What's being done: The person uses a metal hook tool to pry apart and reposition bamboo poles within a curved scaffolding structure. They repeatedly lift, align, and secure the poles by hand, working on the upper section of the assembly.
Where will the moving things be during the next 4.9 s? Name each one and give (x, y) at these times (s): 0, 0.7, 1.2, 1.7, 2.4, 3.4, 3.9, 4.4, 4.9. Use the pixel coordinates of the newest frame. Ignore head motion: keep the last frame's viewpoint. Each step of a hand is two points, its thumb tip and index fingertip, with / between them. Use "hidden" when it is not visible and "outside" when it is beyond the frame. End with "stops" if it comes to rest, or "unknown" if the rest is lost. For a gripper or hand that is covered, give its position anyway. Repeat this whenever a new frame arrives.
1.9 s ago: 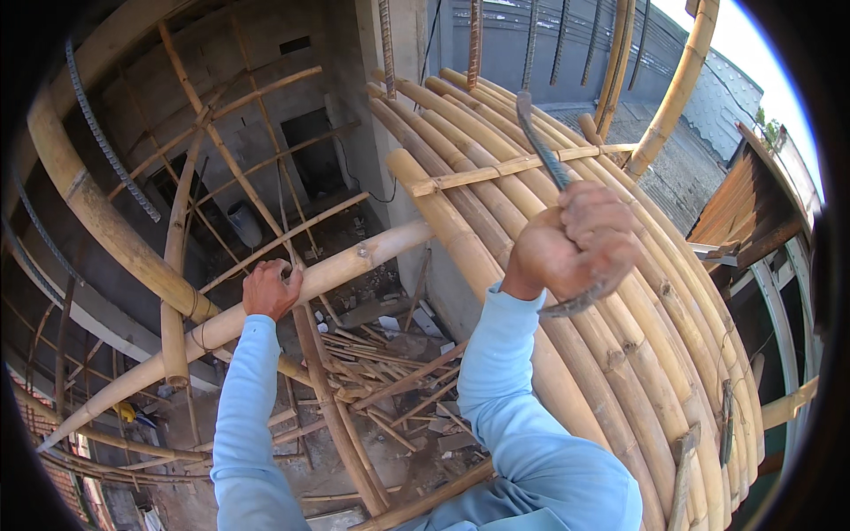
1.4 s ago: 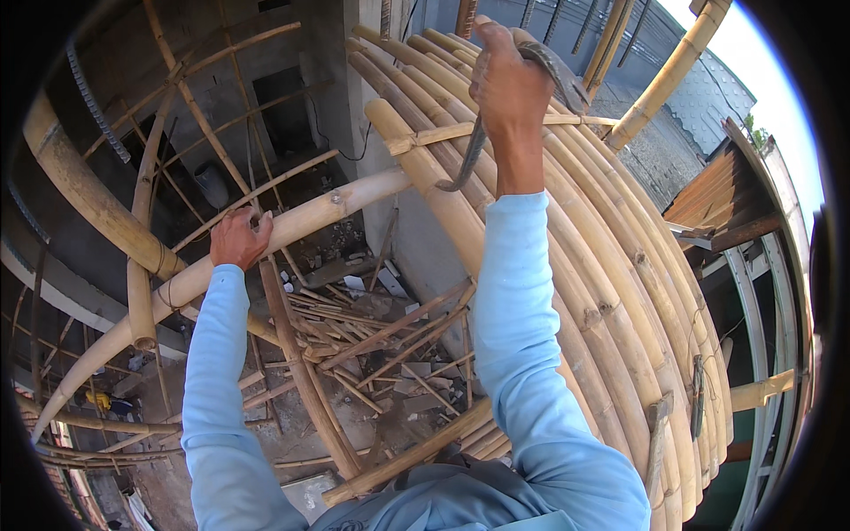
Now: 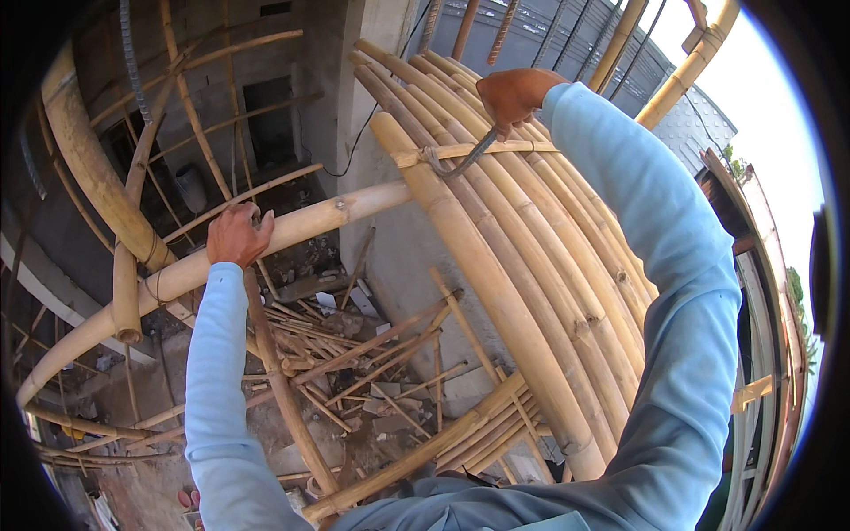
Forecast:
metal hook pry bar: (483, 143) (475, 152) (477, 144) (494, 129) (483, 172) (480, 195) (478, 171) (465, 205) (500, 160)
left hand: (267, 215)/(250, 215) (267, 215)/(251, 215) (373, 137)/(336, 148) (414, 139)/(391, 153) (390, 137)/(378, 153) (395, 140)/(380, 144) (392, 139)/(375, 141) (398, 142)/(384, 145) (391, 135)/(380, 139)
right hand: (501, 139)/(506, 118) (501, 139)/(506, 130) (490, 128)/(500, 132) (499, 102)/(519, 101) (508, 160)/(508, 172) (507, 203)/(509, 221) (506, 167)/(511, 180) (504, 228)/(503, 230) (537, 146)/(533, 149)

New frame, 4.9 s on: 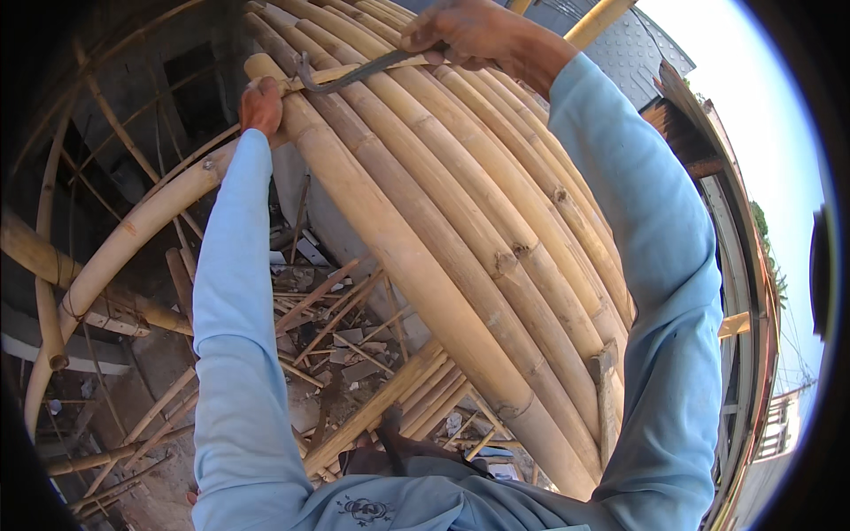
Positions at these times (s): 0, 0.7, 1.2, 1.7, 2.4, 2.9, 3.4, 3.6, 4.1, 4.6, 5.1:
metal hook pry bar: (372, 66) (368, 52) (386, 69) (469, 77) (760, 260) (761, 196) (457, 70) (390, 71) (400, 66) (370, 19) (362, 23)
wooden-handled hatchet: (607, 392) (607, 392) (607, 392) (607, 392) (590, 413) (538, 218) (273, 132) (256, 137) (269, 119) (273, 116) (275, 113)
left hand: (271, 73)/(266, 80) (263, 82)/(253, 78) (264, 90)/(253, 87) (262, 86)/(255, 98) (586, 412)/(612, 386) (525, 269)/(488, 246) (283, 114)/(265, 154) (270, 129)/(249, 163) (266, 134)/(234, 134) stops
right hand: (419, 41)/(416, 47) (430, 30)/(433, 27) (436, 63)/(449, 56) (529, 80)/(542, 76) (771, 301)/(776, 308) (766, 271)/(767, 284) (525, 56)/(532, 57) (437, 38)/(447, 41) (427, 25)/(443, 32) outside outside

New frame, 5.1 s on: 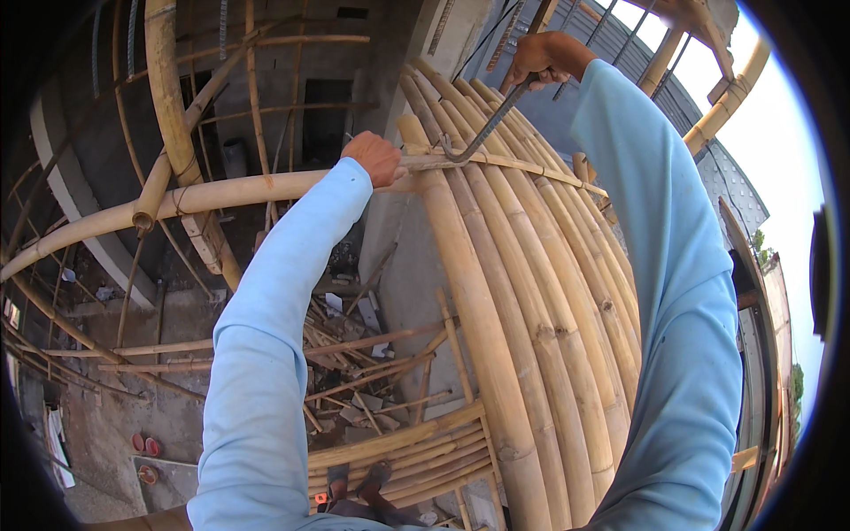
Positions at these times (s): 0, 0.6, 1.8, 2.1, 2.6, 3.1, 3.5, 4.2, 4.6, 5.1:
metal hook pry bar: (491, 122) (495, 126) (500, 142) (492, 140) (498, 138) (503, 143) (501, 153) stops
wooden-handled hatchet: (409, 163) (409, 164) (413, 162) (412, 159) (408, 155) (423, 151) stops
left hand: (402, 173)/(378, 166) (403, 173)/(380, 168) (403, 172)/(380, 161) (385, 160)/(391, 136) (380, 162)/(385, 150) (387, 150)/(391, 143) (384, 149)/(389, 142) (386, 150)/(386, 144) (390, 158)/(387, 146) (390, 156)/(387, 146)
right hand: (517, 78)/(513, 81) (522, 88)/(532, 97) (535, 120)/(540, 131) (526, 116)/(532, 126) (527, 111)/(535, 120) (538, 128)/(545, 134) (542, 143)/(550, 153) (543, 154)/(554, 167) (540, 158)/(550, 166) (538, 157)/(544, 166)

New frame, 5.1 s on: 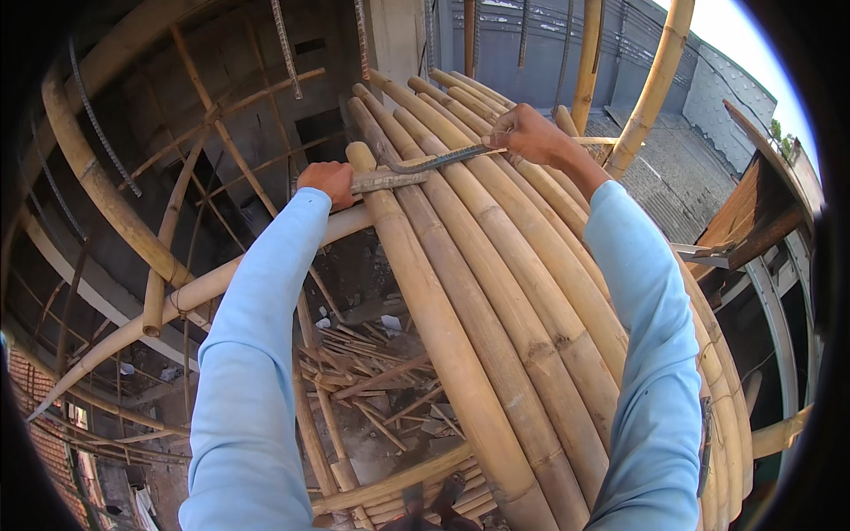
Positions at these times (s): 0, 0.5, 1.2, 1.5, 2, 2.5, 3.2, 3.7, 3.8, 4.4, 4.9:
metal hook pry bar: (449, 158) (439, 152) (415, 122) (422, 119) (440, 130) (427, 144) (449, 152) (424, 140) (419, 135) (405, 139) (385, 160)
wooden-handled hatchet: (369, 182) (369, 183) (374, 195) (382, 194) (381, 192) (368, 196) (377, 200) (387, 189) (384, 189) (389, 183) (381, 201)
left hand: (341, 199)/(338, 189) (343, 197)/(340, 180) (372, 220)/(365, 215) (372, 218)/(369, 216) (372, 220)/(367, 217) (365, 219)/(356, 218) (376, 217)/(368, 219) (391, 212)/(386, 220) (390, 211)/(384, 220) (393, 209)/(387, 217) (379, 207)/(387, 229)
right hand: (483, 142)/(499, 149) (471, 122)/(489, 124) (407, 91)/(422, 83) (419, 84)/(438, 79) (448, 95)/(466, 86) (446, 105)/(462, 98) (481, 114)/(489, 119) (432, 96)/(435, 107) (426, 99)/(432, 104) (400, 95)/(396, 110) (371, 128)/(372, 135)

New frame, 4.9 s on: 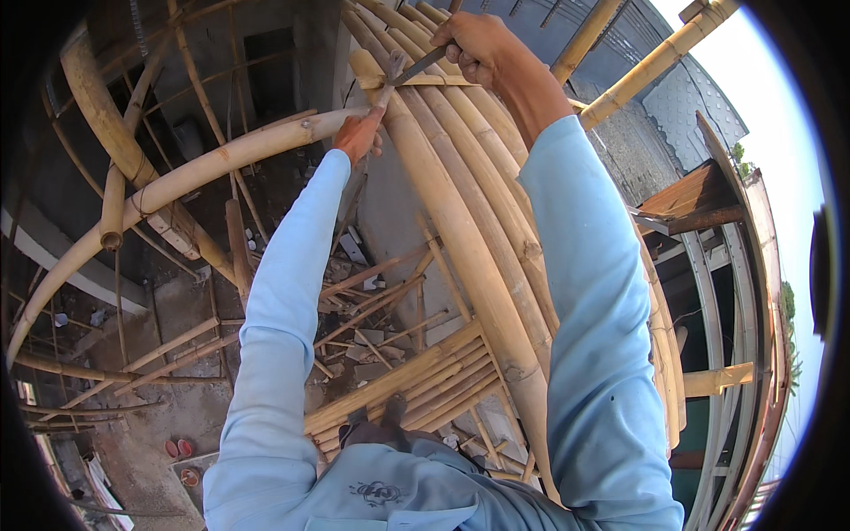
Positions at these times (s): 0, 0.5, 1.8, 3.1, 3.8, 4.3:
metal hook pry bar: (421, 64) (435, 93) (654, 444) (634, 289) (627, 286) (627, 286)
wooden-handled hatchet: (380, 104) (389, 104) (606, 200) (591, 197) stops
thick bamboo pole: (467, 259) (467, 259) (467, 259) (467, 259) (495, 331) (513, 413)
left hand: (384, 108)/(381, 131) (376, 112)/(366, 127) (606, 214)/(598, 197) (427, 410)/(430, 419) (478, 273)/(477, 291) (465, 244)/(469, 247)
right hand: (438, 32)/(435, 38) (452, 105)/(449, 113) (655, 513)/(660, 493) (633, 329)/(641, 320) (531, 448)/(553, 408) (520, 437)/(551, 413)

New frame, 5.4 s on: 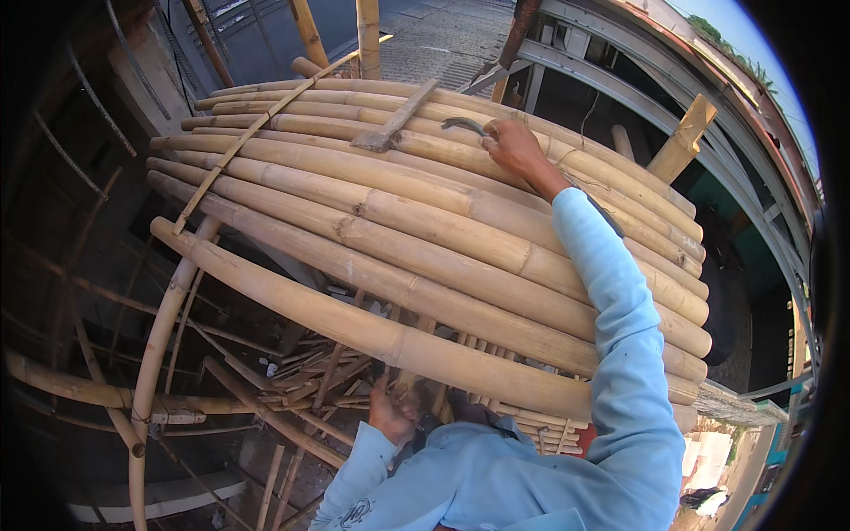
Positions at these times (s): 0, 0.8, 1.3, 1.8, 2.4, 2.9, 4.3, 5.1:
metal hook pry bar: (498, 139) (510, 155) (518, 166) stops
wooden-handled hatchet: (397, 121) (406, 99) (653, 334) (532, 488) (529, 474) (538, 467) (630, 451) (706, 455)
thick bamboo pole: (359, 332) (341, 310) (341, 310) (474, 357) (473, 360) (485, 350) (484, 351) (482, 342)
left hand: (381, 373)/(401, 381) (456, 403)/(458, 416) (455, 386)/(472, 359) (441, 358)/(471, 351) (442, 355)/(471, 351) (442, 343)/(460, 341) (437, 345)/(456, 342) (444, 342)/(457, 335)
right hand: (489, 144)/(490, 136) (401, 110)/(398, 100) (648, 366)/(643, 372) (530, 484)/(526, 483) (535, 454)/(532, 455) (538, 458)/(537, 457) (603, 490)/(608, 480) (686, 457)/(698, 454)

